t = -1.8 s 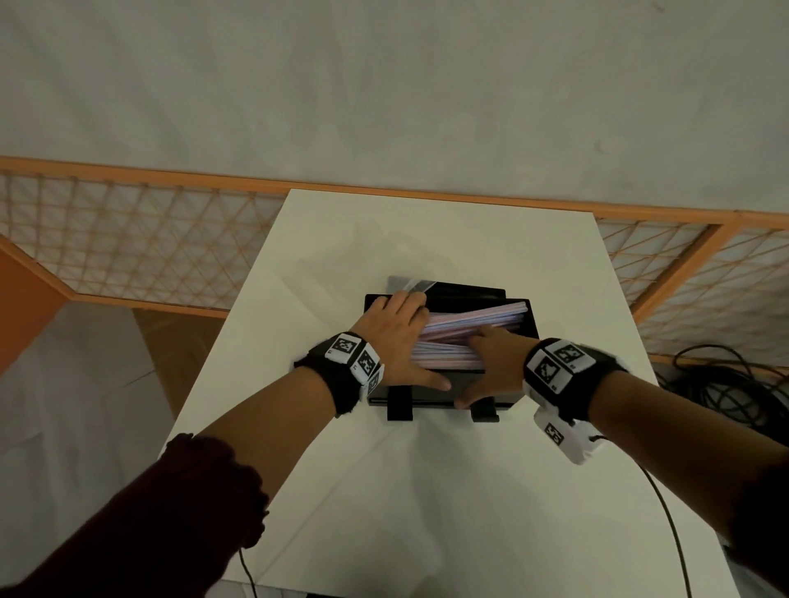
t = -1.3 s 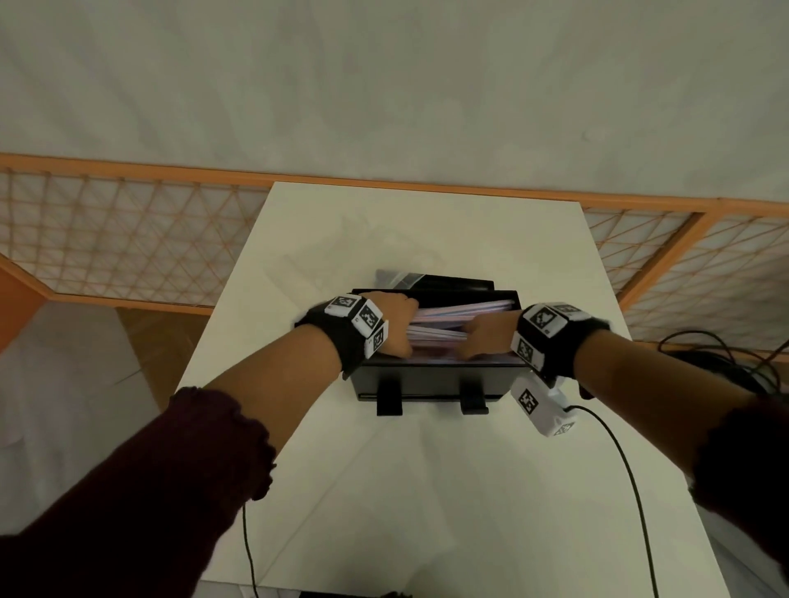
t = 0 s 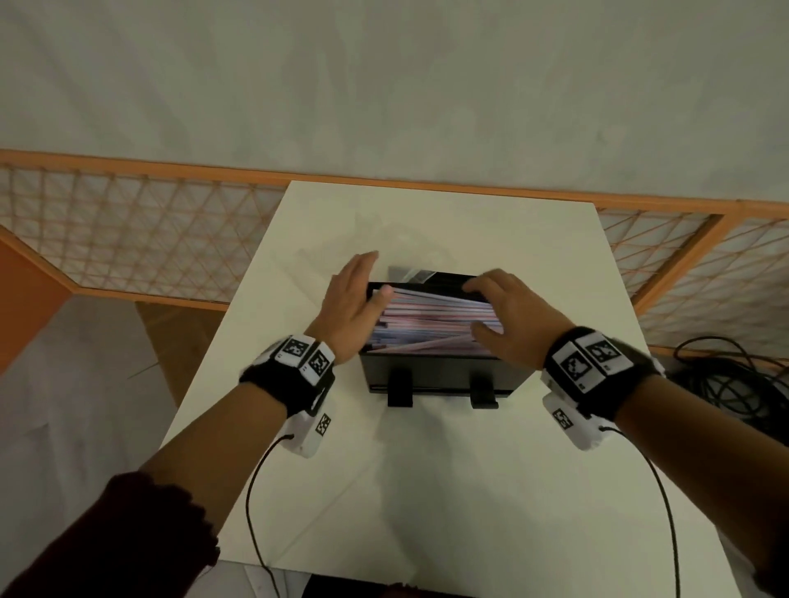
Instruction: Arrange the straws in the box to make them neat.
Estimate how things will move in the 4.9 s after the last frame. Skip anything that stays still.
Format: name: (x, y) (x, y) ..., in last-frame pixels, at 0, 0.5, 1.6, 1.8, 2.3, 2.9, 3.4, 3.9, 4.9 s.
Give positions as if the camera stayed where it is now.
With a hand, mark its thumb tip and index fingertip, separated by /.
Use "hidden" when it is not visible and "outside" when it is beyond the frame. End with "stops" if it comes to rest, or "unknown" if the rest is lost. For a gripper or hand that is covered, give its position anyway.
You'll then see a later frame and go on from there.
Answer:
bundle of pink and blue striped straws: (434, 322) (430, 310) (445, 325) (449, 328) (451, 332) (446, 344) (447, 347) (449, 348) (467, 309)
left hand: (386, 285)/(374, 254) (356, 282)/(357, 264) (445, 351)/(431, 307) (434, 334)/(430, 304) (438, 342)/(421, 308) (440, 344)/(432, 323) (439, 346)/(435, 322) (445, 343)/(430, 307) (449, 351)/(431, 298)
right hand: (467, 323)/(463, 284) (451, 329)/(443, 300) (448, 343)/(456, 308) (448, 339)/(463, 309) (452, 319)/(472, 308) (482, 274)/(483, 280) (454, 292)/(474, 286) (474, 275)/(471, 290) (455, 281)/(454, 305)

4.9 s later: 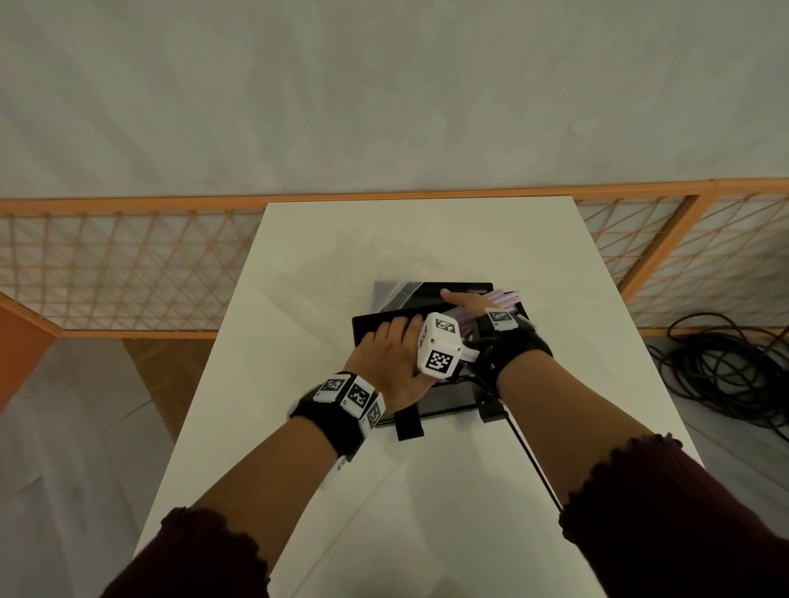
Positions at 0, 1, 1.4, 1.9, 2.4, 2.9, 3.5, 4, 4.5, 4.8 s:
bundle of pink and blue striped straws: (456, 321) (455, 301) (454, 317) (454, 335) (441, 339) (431, 338) stops
left hand: (442, 367)/(419, 313) (431, 362)/(418, 297) (443, 353)/(427, 307) (457, 352)/(432, 310) (403, 320)/(382, 296) (401, 324)/(387, 291) (404, 323)/(388, 290) (405, 323)/(387, 290) (403, 324)/(389, 323) (409, 331)/(400, 318)
right hand: (441, 293)/(443, 317) (432, 298)/(443, 306) (444, 291)/(455, 309) (503, 260)/(513, 261) (469, 350)/(458, 296) (464, 360)/(459, 319) (464, 361)/(452, 308) (454, 361)/(447, 307) (456, 351)/(451, 343) (433, 381)/(431, 359)

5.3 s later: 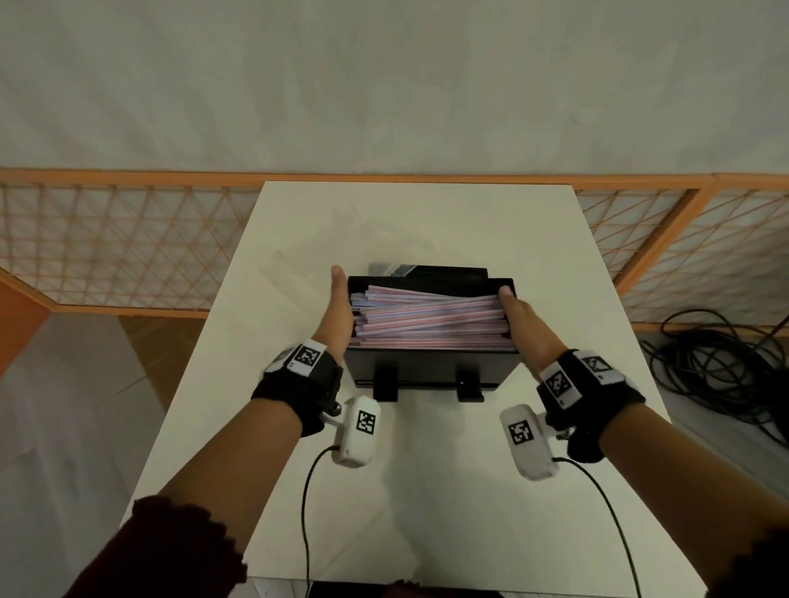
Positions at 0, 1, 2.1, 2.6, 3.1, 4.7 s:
left hand: (341, 268)/(383, 295) (381, 276)/(367, 252) (402, 319)/(385, 282) (403, 319)/(378, 273) (402, 318)/(385, 280) (379, 291)/(364, 254)
right hand: (501, 281)/(502, 297) (446, 320)/(436, 298) (433, 325)/(437, 299) (445, 329)/(448, 296) (443, 329)/(444, 293) (434, 320)/(433, 283)

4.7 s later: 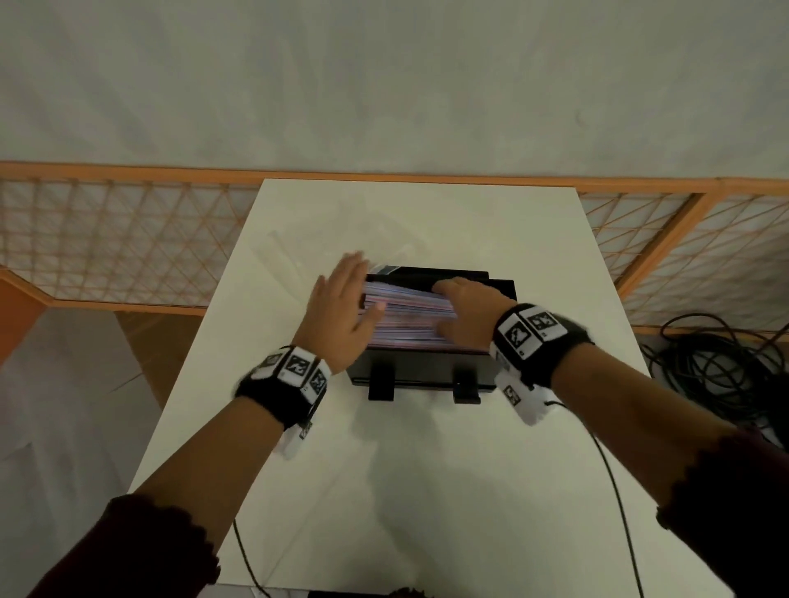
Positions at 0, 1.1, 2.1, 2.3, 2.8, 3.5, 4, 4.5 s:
bundle of pink and blue striped straws: (420, 316) (432, 325) (438, 324) (437, 322) (419, 318) (420, 306) (424, 309) (424, 316)
black box with two latches: (429, 337) (429, 337) (429, 337) (429, 337) (429, 337) (421, 318) (423, 315) (421, 332)
left hand: (379, 297)/(363, 257) (426, 321)/(418, 278) (420, 314)/(415, 286) (426, 328)/(420, 302) (349, 278)/(339, 269) (325, 246)/(378, 274) (385, 307)/(356, 263) (337, 303)/(354, 277)
right hand: (434, 326)/(433, 287) (479, 263)/(470, 272) (523, 238)/(524, 244) (487, 255)/(479, 237) (454, 337)/(452, 290) (488, 255)/(480, 277) (485, 312)/(492, 263) (509, 327)/(507, 271)

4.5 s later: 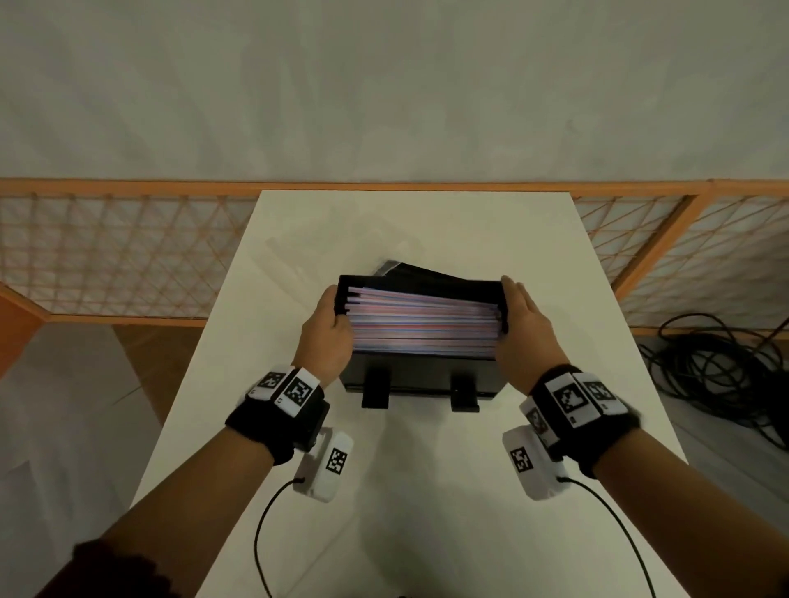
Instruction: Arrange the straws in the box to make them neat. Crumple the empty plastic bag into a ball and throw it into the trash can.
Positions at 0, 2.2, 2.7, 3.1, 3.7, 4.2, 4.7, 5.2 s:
clear empty plastic bag: (335, 253) (335, 253) (335, 253) (335, 253) (335, 253) (325, 249) (369, 236) (323, 316)
left hand: (338, 313)/(355, 286) (345, 309)/(360, 299) (357, 260)/(347, 262) (334, 262)/(351, 269) (316, 340)/(333, 318) (329, 311)/(328, 289) (348, 257)/(374, 230) (321, 309)/(323, 290)
right hand: (509, 332)/(506, 277) (426, 366)/(436, 311) (468, 312)/(502, 281) (484, 305)/(514, 281) (474, 347)/(480, 326) (465, 347)/(475, 343) (345, 285)/(413, 188) (327, 349)/(342, 263)

